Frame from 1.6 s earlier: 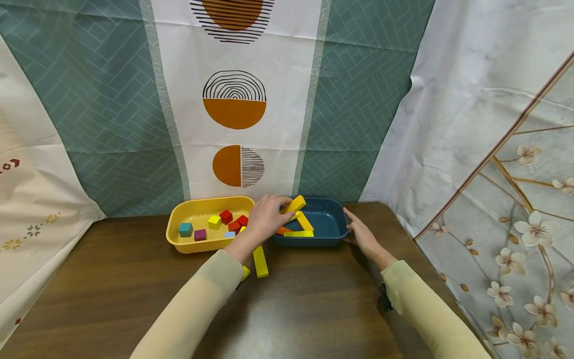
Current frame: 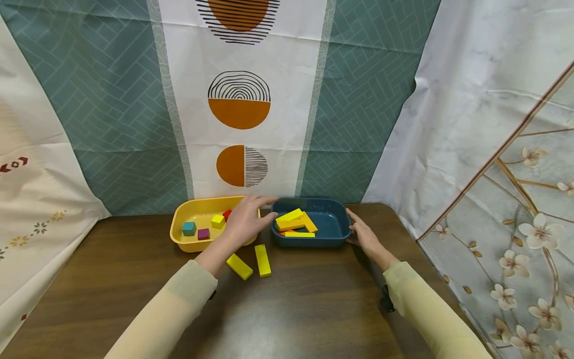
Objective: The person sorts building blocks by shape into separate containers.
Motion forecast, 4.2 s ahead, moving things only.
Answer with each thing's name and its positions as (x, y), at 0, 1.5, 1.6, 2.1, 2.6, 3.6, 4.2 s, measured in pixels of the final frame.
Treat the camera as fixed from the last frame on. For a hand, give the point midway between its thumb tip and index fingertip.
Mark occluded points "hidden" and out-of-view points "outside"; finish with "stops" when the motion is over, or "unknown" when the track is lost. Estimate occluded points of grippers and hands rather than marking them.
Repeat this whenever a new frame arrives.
left hand: (275, 208) (262, 222) (261, 224) (252, 234) (247, 252) (242, 273) (240, 274)

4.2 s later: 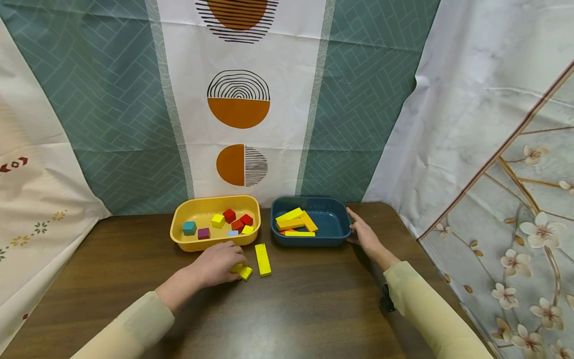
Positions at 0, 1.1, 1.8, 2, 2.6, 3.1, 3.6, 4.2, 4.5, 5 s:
long yellow block: (240, 268) (244, 266) (247, 261) (248, 258) (257, 252) (265, 246) (277, 233) (291, 224) (296, 220) (302, 216)
left hand: (240, 274) (243, 270) (248, 264) (251, 261) (258, 256) (267, 250) (279, 235) (291, 225) (296, 222) (302, 217)

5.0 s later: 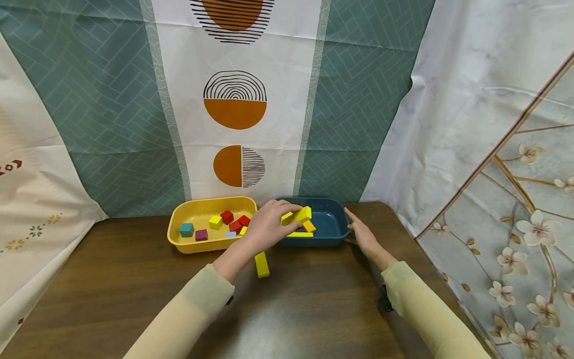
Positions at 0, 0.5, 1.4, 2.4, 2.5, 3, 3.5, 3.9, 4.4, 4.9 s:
left hand: (300, 217) (301, 216) (299, 213) (285, 220) (284, 220) (279, 226) (275, 232) (272, 237) (272, 246) (266, 258)

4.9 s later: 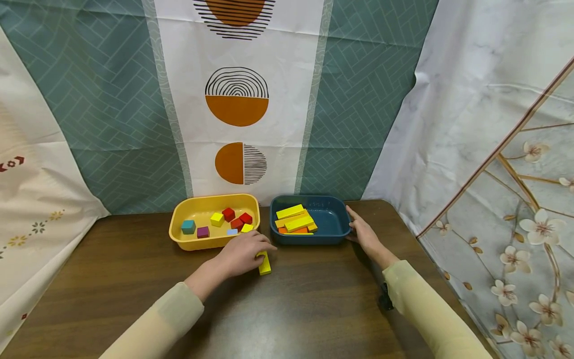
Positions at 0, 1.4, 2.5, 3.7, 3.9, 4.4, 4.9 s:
long yellow block: (264, 260) (264, 264) (266, 265) (274, 258) (275, 255) (278, 249) (281, 244)
left hand: (267, 256) (265, 268) (266, 268) (275, 257) (276, 254) (279, 247) (282, 243)

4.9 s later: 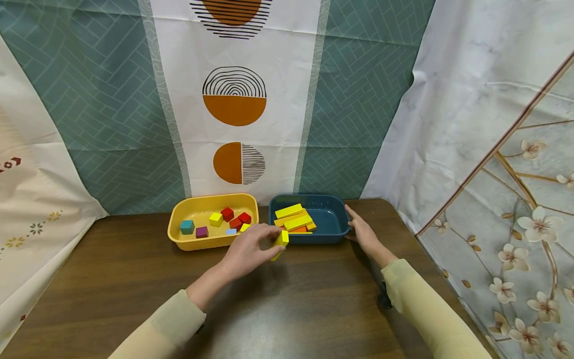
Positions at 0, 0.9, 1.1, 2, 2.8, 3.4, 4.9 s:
long yellow block: (280, 243) (297, 232) (303, 229) (308, 213) (309, 207) (313, 204) (315, 208)
left hand: (281, 242) (298, 229) (302, 227) (308, 210) (311, 203) (315, 201) (315, 207)

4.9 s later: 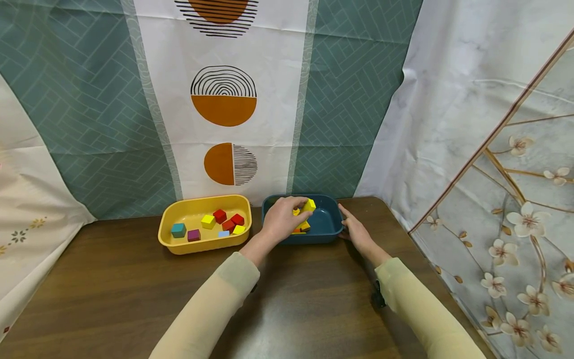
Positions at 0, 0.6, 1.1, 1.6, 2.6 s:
long yellow block: (308, 208) (318, 224) stops
left hand: (308, 207) (308, 204) (307, 202) (303, 202) (266, 217)

